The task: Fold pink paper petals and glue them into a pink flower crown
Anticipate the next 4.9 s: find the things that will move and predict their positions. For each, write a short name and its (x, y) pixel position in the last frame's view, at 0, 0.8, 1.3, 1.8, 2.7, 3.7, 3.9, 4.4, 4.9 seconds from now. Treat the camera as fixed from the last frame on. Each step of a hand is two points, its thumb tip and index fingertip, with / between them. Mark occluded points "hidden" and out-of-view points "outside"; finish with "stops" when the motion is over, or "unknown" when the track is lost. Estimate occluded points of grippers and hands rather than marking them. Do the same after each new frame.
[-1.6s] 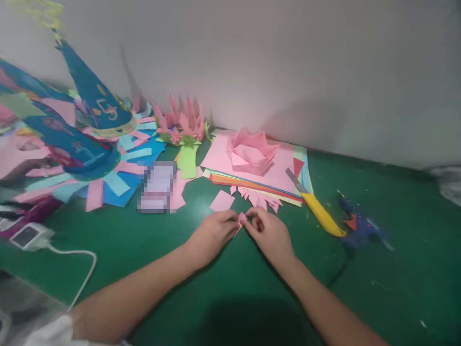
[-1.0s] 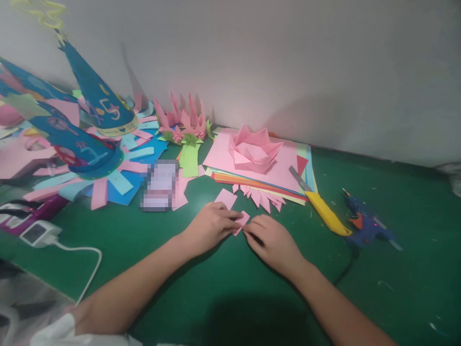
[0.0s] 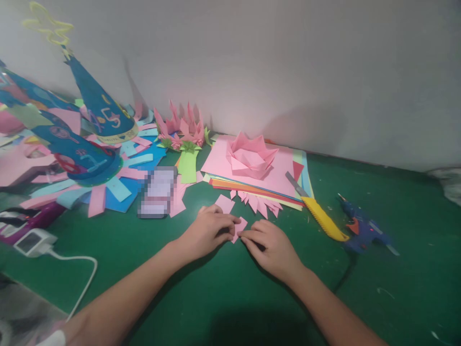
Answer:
left hand: (236, 235)/(233, 237) (236, 238)/(237, 217) (231, 235)/(244, 224) (240, 239)/(238, 228) stops
right hand: (247, 235)/(239, 236) (240, 235)/(228, 225) (240, 234)/(229, 229) (245, 236)/(235, 233) (240, 240)/(238, 239) (242, 231)/(242, 237) stops

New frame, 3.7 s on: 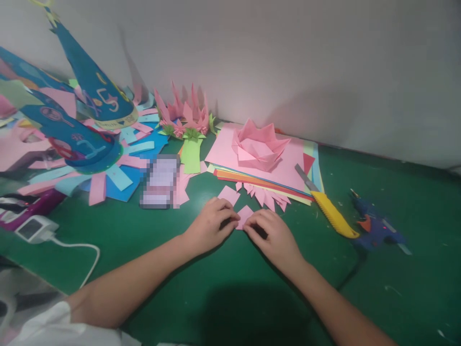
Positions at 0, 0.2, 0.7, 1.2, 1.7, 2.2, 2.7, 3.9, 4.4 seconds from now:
small pink paper piece: (244, 217) (244, 217) (244, 217) (244, 216) (245, 218) (246, 226) (246, 228) (246, 233) (246, 234)
left hand: (237, 221)/(242, 220) (239, 224)/(241, 220) (239, 224)/(240, 220) (240, 226)/(240, 221) (239, 227)/(242, 228) (240, 228)/(241, 224) (242, 231)/(242, 233) stops
right hand: (246, 224)/(246, 231) (246, 225)/(246, 229) (247, 224)/(248, 229) (247, 224)/(248, 230) (249, 224)/(243, 220) (253, 221)/(245, 217) (254, 220)/(245, 209) (252, 222)/(244, 223) (252, 222)/(244, 224)

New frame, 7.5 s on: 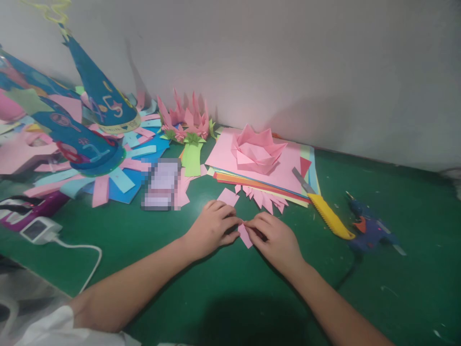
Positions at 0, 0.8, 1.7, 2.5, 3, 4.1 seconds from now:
small pink paper piece: (245, 235) (245, 235) (245, 233) (240, 229) (245, 225) (245, 226)
left hand: (241, 232)/(243, 223) (241, 232)/(241, 223) (242, 232)/(242, 226) (245, 236)/(232, 226) (240, 236)/(244, 235) (241, 232)/(248, 228)
right hand: (249, 226)/(244, 228) (247, 229)/(246, 233) (252, 231)/(254, 238) (243, 239)/(238, 230) (252, 230)/(245, 231) (249, 231)/(250, 237)

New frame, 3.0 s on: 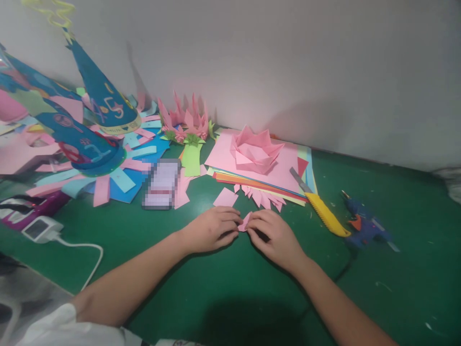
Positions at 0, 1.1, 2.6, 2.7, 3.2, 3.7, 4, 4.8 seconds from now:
right hand: (250, 228)/(244, 230) (248, 230)/(249, 235) (246, 227)/(247, 229) (246, 226)/(246, 227) (254, 224)/(247, 225) (267, 224)/(259, 228) (270, 221)/(259, 221) (262, 220)/(253, 216)

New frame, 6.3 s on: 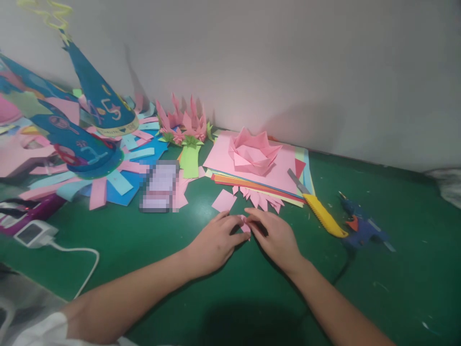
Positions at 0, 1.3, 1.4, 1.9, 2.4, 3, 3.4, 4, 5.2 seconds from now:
left hand: (236, 239)/(252, 235) (235, 239)/(250, 235) (235, 239)/(250, 235) (236, 240)/(246, 234) (223, 223)/(241, 221) (231, 230)/(244, 230) (232, 229)/(244, 232) stops
right hand: (251, 222)/(243, 211) (253, 226)/(242, 222) (253, 226)/(244, 223) (248, 232)/(242, 225) (245, 233)/(241, 224) (248, 231)/(244, 234) (249, 225)/(247, 229) (249, 224)/(249, 230) (247, 224)/(240, 215)

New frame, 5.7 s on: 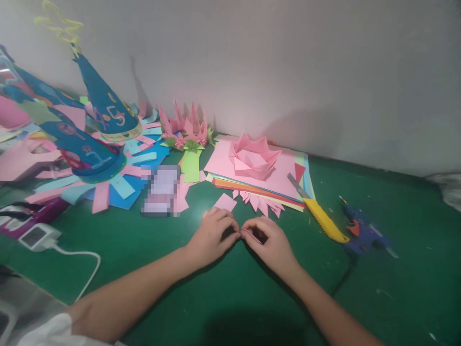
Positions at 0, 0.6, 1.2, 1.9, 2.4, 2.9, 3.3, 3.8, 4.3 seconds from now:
small pink paper piece: (241, 233) (231, 232) (231, 234) (234, 230) (234, 228) (234, 227) (236, 227) (237, 227) (229, 231)
left hand: (241, 234)/(238, 234) (234, 216)/(230, 218) (237, 220)/(234, 224) (240, 222)/(234, 225) (239, 219)/(231, 226) (238, 219)/(233, 225) (240, 224)/(233, 226) (241, 225)/(233, 226) (239, 231)/(231, 218)
right hand: (245, 230)/(244, 234) (234, 222)/(237, 224) (235, 224)/(239, 230) (240, 220)/(243, 230) (240, 218)/(243, 228) (238, 220)/(240, 227) (239, 220)/(238, 224) (242, 218)/(239, 226) (236, 226)/(237, 231)

